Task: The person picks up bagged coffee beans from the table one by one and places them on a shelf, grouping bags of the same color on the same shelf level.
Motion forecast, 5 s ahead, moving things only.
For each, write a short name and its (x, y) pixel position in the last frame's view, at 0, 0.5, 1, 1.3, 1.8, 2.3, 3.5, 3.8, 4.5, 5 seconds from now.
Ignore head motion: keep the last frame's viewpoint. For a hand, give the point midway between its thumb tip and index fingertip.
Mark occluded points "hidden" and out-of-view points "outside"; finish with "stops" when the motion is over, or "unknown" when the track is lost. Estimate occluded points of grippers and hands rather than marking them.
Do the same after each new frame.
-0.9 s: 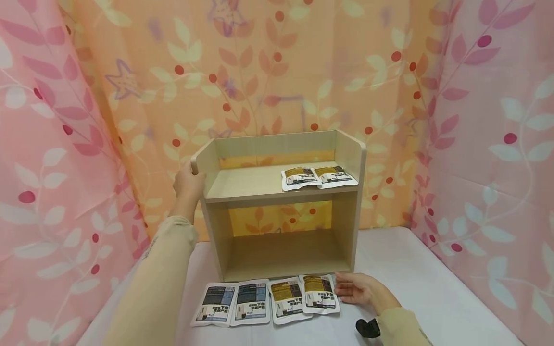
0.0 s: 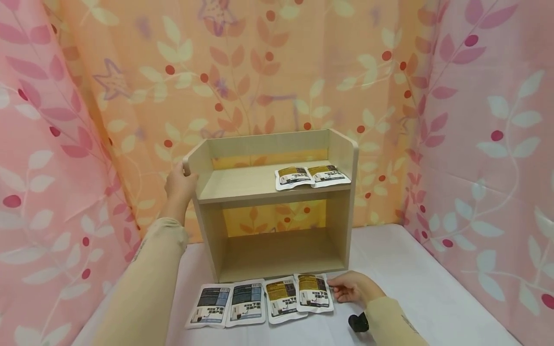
yellow and white coffee bag: (313, 292) (313, 293) (317, 288) (319, 285) (318, 285) (325, 280) (322, 264) (323, 261) (324, 246) (316, 230)
right hand: (329, 288) (329, 289) (332, 282) (330, 276) (325, 286) (332, 278) (331, 261) (334, 256) (336, 243) (329, 226)

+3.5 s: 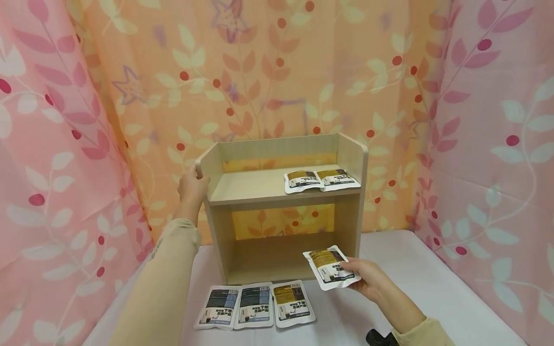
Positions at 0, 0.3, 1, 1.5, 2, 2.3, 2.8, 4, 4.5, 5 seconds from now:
yellow and white coffee bag: (331, 267) (332, 265) (333, 249) (325, 233) (323, 223) (324, 213) (314, 198) (294, 180) (287, 178) (285, 177)
right hand: (340, 265) (343, 260) (345, 246) (339, 229) (338, 218) (339, 210) (329, 196) (310, 174) (299, 171) (296, 169)

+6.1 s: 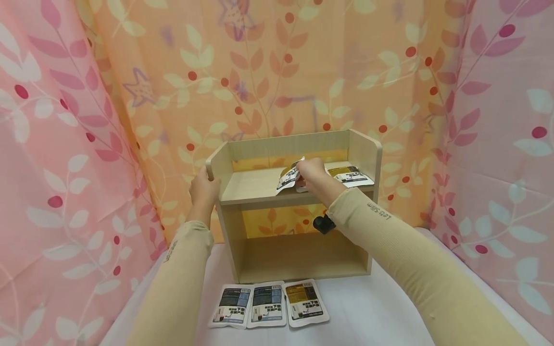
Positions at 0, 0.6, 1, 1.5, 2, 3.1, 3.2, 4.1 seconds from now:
right hand: (299, 167) (301, 168) (302, 169) (303, 164) (317, 173) (339, 256) (338, 263) (321, 292)

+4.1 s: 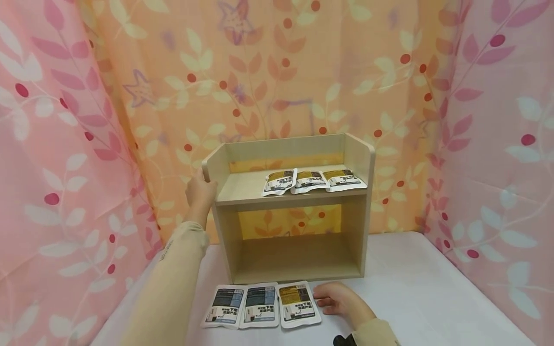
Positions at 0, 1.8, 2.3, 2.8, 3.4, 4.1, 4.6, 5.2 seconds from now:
yellow and white coffee bag: (298, 304) (305, 304) (308, 302) (307, 292) (306, 276) (303, 259) (301, 246) (297, 234)
right hand: (314, 294) (318, 295) (316, 297) (315, 287) (317, 272) (318, 253) (318, 238) (315, 225)

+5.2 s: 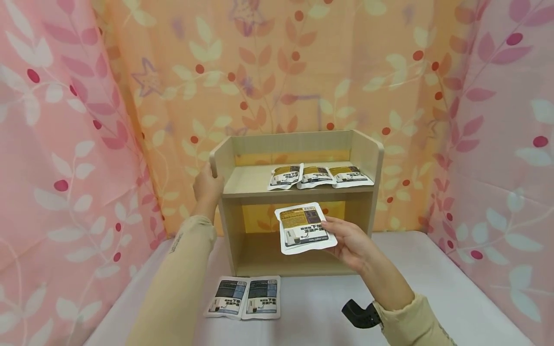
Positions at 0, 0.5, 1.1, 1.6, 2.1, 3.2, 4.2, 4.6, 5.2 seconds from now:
yellow and white coffee bag: (305, 228) (299, 216) (295, 201) (289, 188) (283, 180) (268, 179) (249, 182) (251, 180) (254, 179)
right hand: (321, 221) (317, 210) (312, 195) (306, 183) (299, 176) (276, 166) (272, 171) (272, 167) (287, 168)

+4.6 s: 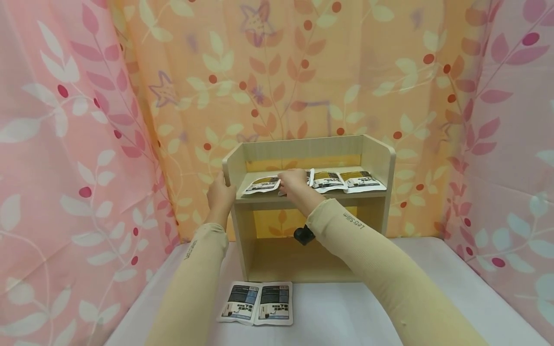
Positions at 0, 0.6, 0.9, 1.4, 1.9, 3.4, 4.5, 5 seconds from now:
left hand: (227, 181) (227, 180) (230, 182) (221, 205) (216, 233) (216, 283) (218, 304) (223, 309)
right hand: (282, 172) (298, 173) (320, 173) (357, 179) (385, 186) (377, 201) stops

